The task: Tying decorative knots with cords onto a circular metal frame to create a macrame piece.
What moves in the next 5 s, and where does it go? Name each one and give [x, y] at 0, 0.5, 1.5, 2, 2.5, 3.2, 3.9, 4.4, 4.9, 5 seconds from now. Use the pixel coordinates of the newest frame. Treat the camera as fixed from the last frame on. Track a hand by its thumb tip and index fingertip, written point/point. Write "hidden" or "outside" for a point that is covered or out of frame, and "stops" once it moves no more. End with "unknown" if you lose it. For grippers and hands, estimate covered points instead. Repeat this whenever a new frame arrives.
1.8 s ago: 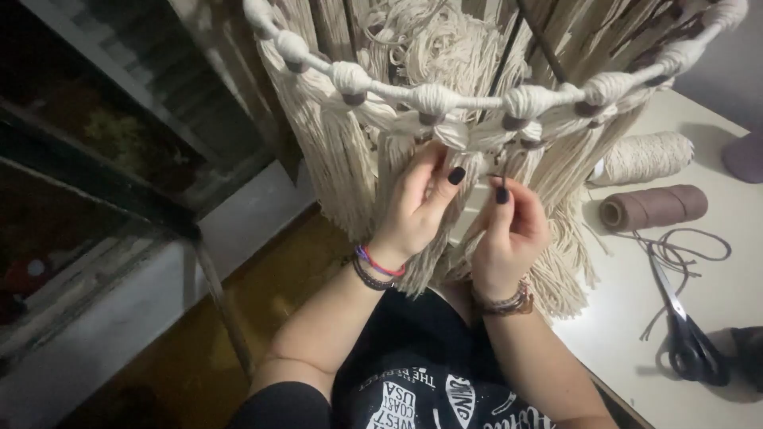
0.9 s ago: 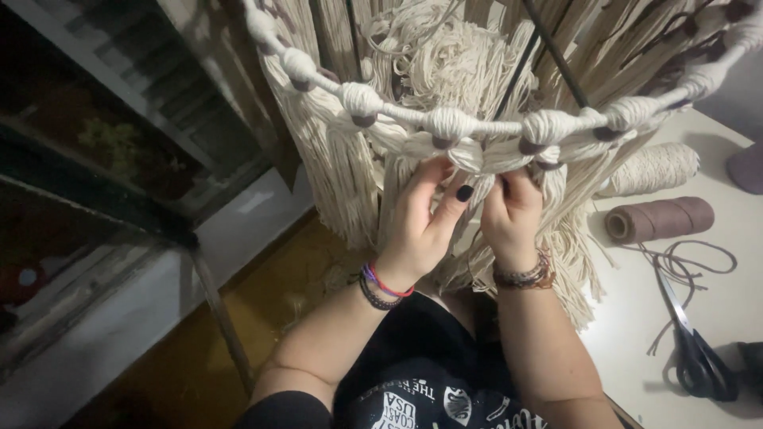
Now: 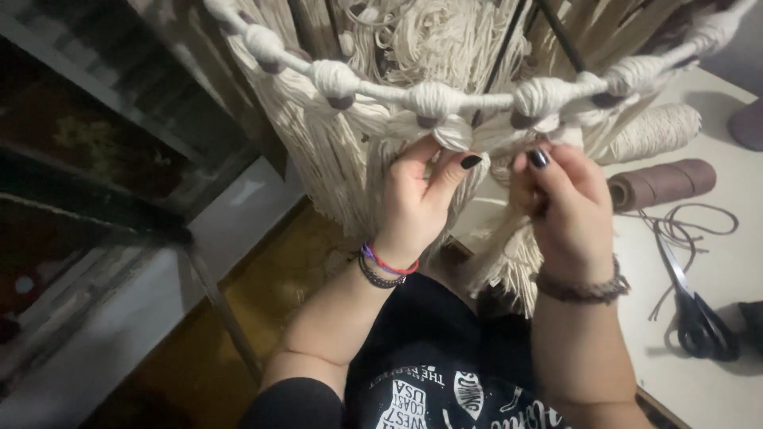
short mauve-brown cord: [507, 153] [499, 152] [500, 152] [520, 164] [426, 198] [450, 175] [446, 171] [487, 183] [495, 180] [507, 173]
bundle of cream cords: [472, 179] [470, 181] [470, 185] [483, 190] [486, 190] [490, 181] [475, 176] [470, 179] stops
left hand: [472, 149]/[467, 148] [465, 154]/[462, 141] [471, 147]/[467, 149] [477, 168]/[474, 148] [477, 167]/[471, 166] [484, 153]/[475, 141] [484, 157]/[471, 139] [485, 244]/[439, 214] [477, 207]/[495, 187] [488, 207]/[513, 174]
right hand: [539, 158]/[525, 168] [532, 144]/[522, 147] [521, 157]/[522, 150] [543, 175]/[540, 187] [350, 338]/[348, 314] [462, 178]/[494, 132] [481, 155]/[475, 171] [466, 161]/[465, 174] [465, 168]/[470, 169] [458, 175]/[468, 166]

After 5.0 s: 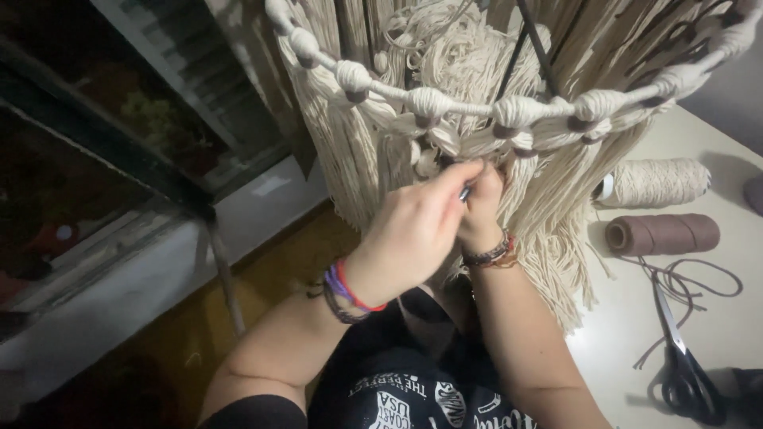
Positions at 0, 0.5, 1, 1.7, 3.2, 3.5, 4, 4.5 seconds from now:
short mauve-brown cord: [475, 169] [448, 168] [448, 158] [461, 159] [468, 162] [452, 155] [449, 146] [447, 149]
bundle of cream cords: [460, 191] [459, 184] [456, 184] [447, 177] [464, 172] [465, 176] stops
left hand: [455, 196]/[480, 172] [431, 182]/[444, 170] [452, 143]/[460, 140] [454, 178]/[465, 173] [462, 194]/[463, 194] [436, 168]/[434, 195] [439, 153]/[442, 179] [427, 146]/[430, 173]
right hand: [450, 182]/[463, 178] [446, 168]/[442, 189] [456, 160]/[448, 188] [460, 154]/[441, 175] [440, 145]/[433, 162] [453, 166]/[452, 181] stops

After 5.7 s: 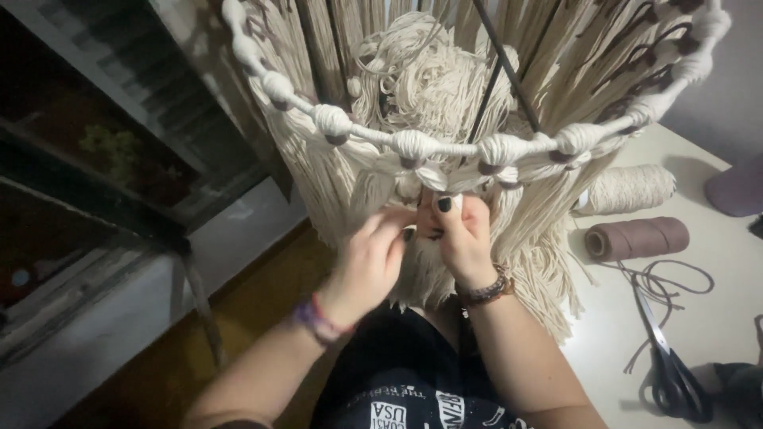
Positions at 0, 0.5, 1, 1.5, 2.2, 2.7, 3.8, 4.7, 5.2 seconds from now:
bundle of cream cords: [451, 217] [439, 262] [457, 207] [458, 213] [461, 225] [453, 214] [448, 284] [456, 208] [454, 214]
left hand: [412, 231]/[428, 221] [454, 153]/[510, 145] [440, 224]/[430, 204] [425, 198]/[431, 213] [431, 211]/[442, 215] [422, 185]/[428, 191] [474, 210]/[479, 202] [461, 228]/[462, 222] [427, 176]/[427, 174]
right hand: [440, 195]/[438, 227] [448, 196]/[451, 206] [441, 190]/[441, 200] [445, 195]/[441, 217] [459, 201]/[461, 223] [463, 194]/[454, 226] [454, 187]/[451, 178] [448, 200]/[448, 199] [449, 201]/[449, 215]

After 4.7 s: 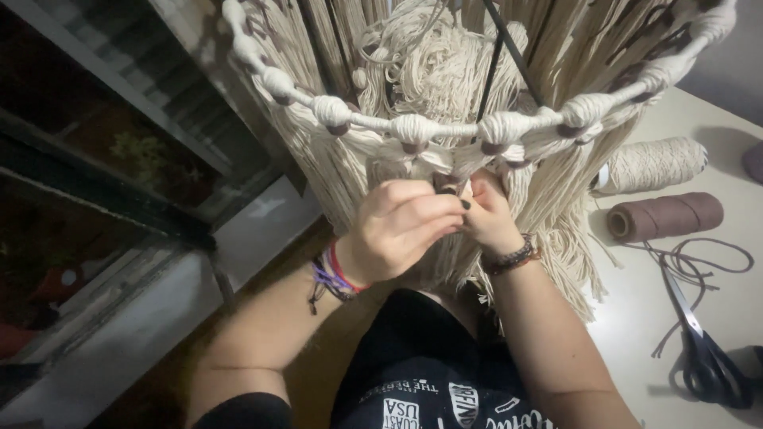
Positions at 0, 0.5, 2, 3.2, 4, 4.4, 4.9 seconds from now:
short mauve-brown cord: [459, 186] [443, 184] [446, 190] [455, 175] [479, 138] [471, 141] [474, 160]
bundle of cream cords: [465, 200] [460, 207] [458, 213] [465, 192] [455, 149] [455, 158] [458, 209]
left hand: [462, 223]/[463, 216] [426, 170]/[426, 168] [421, 185]/[429, 197] [468, 169]/[453, 170] [475, 129]/[463, 123] [471, 154]/[473, 139] [463, 172]/[462, 177]
right hand: [456, 192]/[456, 191] [455, 194]/[456, 208] [467, 190]/[456, 216] [502, 261]/[490, 225] [510, 153]/[500, 120] [516, 107]/[521, 92] [492, 110]/[479, 111]

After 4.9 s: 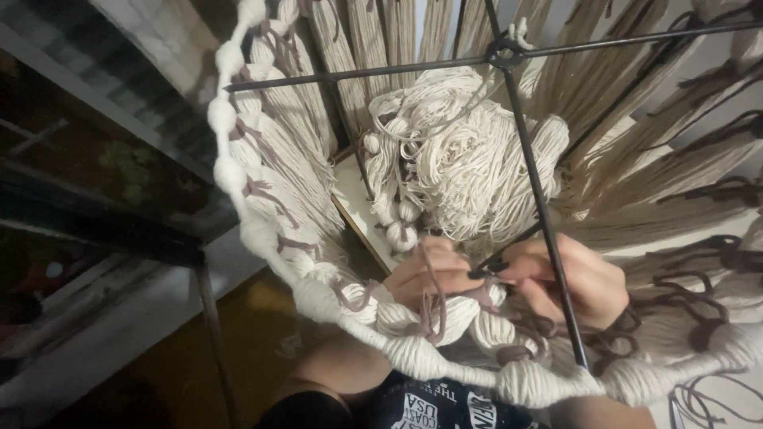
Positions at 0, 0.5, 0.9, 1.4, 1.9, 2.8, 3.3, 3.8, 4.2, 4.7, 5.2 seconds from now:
left hand: [474, 271]/[472, 275] [469, 316]/[483, 294] [470, 274]/[457, 283] [431, 346]/[461, 282] [428, 349]/[473, 288] [441, 292]/[469, 280] [463, 302]/[479, 277] [439, 277]/[471, 274] [437, 340]/[459, 274] [473, 294]/[477, 283] [437, 276]/[470, 280]
right hand: [519, 283]/[503, 277] [524, 277]/[514, 261] [513, 294]/[526, 258] [529, 297]/[518, 286] [536, 296]/[533, 282] [510, 293]/[510, 278] [526, 290]/[518, 277] [524, 297]/[516, 288] [519, 296]/[501, 282] [515, 282]/[533, 277] [526, 294]/[517, 289]

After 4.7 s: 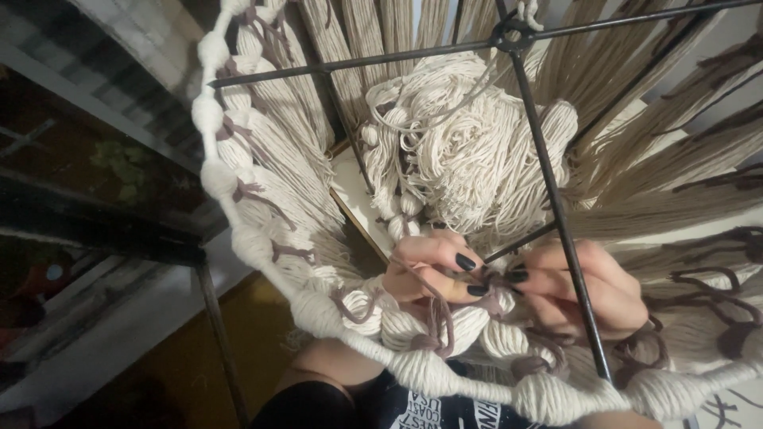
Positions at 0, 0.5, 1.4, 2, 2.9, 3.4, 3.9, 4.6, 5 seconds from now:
short mauve-brown cord: [495, 290] [498, 293] [502, 306] [503, 304] [503, 291] [499, 294] [498, 296] [501, 293] [495, 302]
left hand: [478, 297]/[482, 285] [440, 278]/[474, 280] [487, 283]/[475, 271] [476, 277]/[466, 264] [457, 292]/[478, 282] [467, 298]/[477, 274] [459, 275]/[469, 285] [453, 336]/[481, 290] [487, 308]/[482, 276]
right hand: [523, 284]/[542, 278] [534, 298]/[525, 290] [551, 294]/[528, 302] [534, 296]/[520, 291] [531, 282]/[533, 278] [536, 302]/[515, 281] [523, 302]/[512, 284] [540, 279]/[511, 272] [509, 295]/[496, 274]

